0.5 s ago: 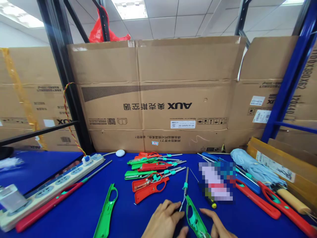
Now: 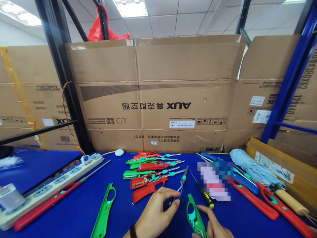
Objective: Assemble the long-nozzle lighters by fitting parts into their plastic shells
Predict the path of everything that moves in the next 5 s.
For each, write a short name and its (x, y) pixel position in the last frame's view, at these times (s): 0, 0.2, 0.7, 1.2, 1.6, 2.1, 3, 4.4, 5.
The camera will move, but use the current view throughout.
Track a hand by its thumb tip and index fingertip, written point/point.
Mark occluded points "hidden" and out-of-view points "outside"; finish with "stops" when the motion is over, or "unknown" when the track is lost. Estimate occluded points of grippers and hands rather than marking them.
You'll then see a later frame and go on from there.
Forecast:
green plastic lighter shell half: hidden hidden (179, 194) (172, 182) (164, 181) (166, 184) (178, 220) (180, 224) (180, 224)
clear lighter fuel tank: hidden hidden (180, 192) (172, 191) (182, 192) (183, 193) (183, 193) (183, 193) (182, 197)
small teal plastic trigger: hidden hidden (175, 174) (174, 169) (170, 171) (172, 175) (188, 172) (184, 184) (184, 184)
left hand: (178, 202)/(182, 197) (169, 210)/(172, 199) (177, 185)/(183, 190) (170, 188)/(170, 181) (162, 182)/(165, 184) (159, 186)/(159, 194) (170, 220)/(164, 221) (163, 197)/(164, 197) (167, 200)/(169, 194)

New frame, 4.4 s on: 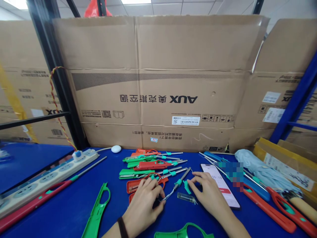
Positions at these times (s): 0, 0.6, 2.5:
left hand: (162, 201)/(164, 200) (167, 204)/(170, 198) unknown
right hand: (189, 180)/(190, 186) (182, 204)/(183, 202) (176, 191)/(179, 201)

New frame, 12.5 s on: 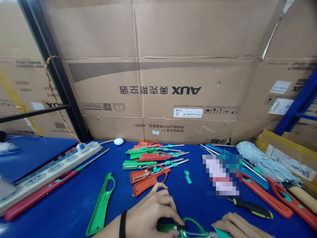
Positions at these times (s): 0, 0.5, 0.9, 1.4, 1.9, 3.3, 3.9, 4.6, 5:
green plastic lighter shell half: (186, 231) (186, 229) (186, 217) (181, 207) (180, 207) (178, 208) stops
left hand: outside/(187, 229) outside/(186, 224) (180, 225)/(184, 210) (181, 215)/(183, 201) (179, 218)/(181, 200) (180, 218)/(182, 201) (182, 218)/(182, 201) stops

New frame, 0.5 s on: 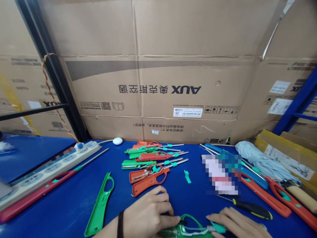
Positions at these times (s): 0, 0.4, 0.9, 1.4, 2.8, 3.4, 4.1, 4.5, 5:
green plastic lighter shell half: (186, 229) (186, 217) (180, 207) (180, 206) (177, 208) stops
left hand: outside/(185, 224) (180, 225)/(184, 210) (180, 215)/(182, 200) (178, 217)/(180, 200) (180, 217)/(181, 200) (182, 218)/(181, 201) (182, 216)/(180, 203) (181, 219)/(181, 203) (180, 220)/(181, 202)

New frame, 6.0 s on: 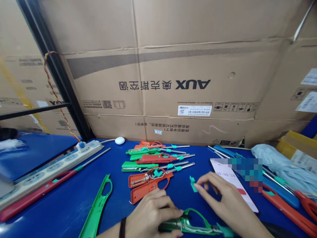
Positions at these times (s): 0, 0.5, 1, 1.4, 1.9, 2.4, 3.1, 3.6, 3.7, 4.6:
green plastic lighter shell half: (187, 225) (186, 222) (185, 218) (183, 215) (186, 218) stops
metal lighter nozzle with teal collar and wires: (226, 231) (223, 231) (220, 228) hidden hidden hidden hidden hidden hidden hidden
small teal plastic trigger: (193, 184) (195, 189) (193, 187) (186, 203) (188, 208) (187, 209) (188, 210) stops
left hand: outside/(187, 215) (183, 230)/(183, 225) (180, 223)/(181, 216) (177, 225)/(181, 215) (177, 223)/(186, 222) (174, 220)/(187, 224) (178, 220)/(192, 222) (179, 220)/(186, 226) (180, 221)/(185, 227) (176, 220)/(185, 227)
right hand: (195, 189)/(196, 190) (196, 188)/(194, 190) (193, 188)/(196, 191) (189, 206)/(183, 201) (189, 203)/(184, 206) (189, 204)/(183, 208) (188, 204)/(184, 209) (189, 206)/(184, 210) (188, 205)/(184, 209) (187, 205)/(186, 202)

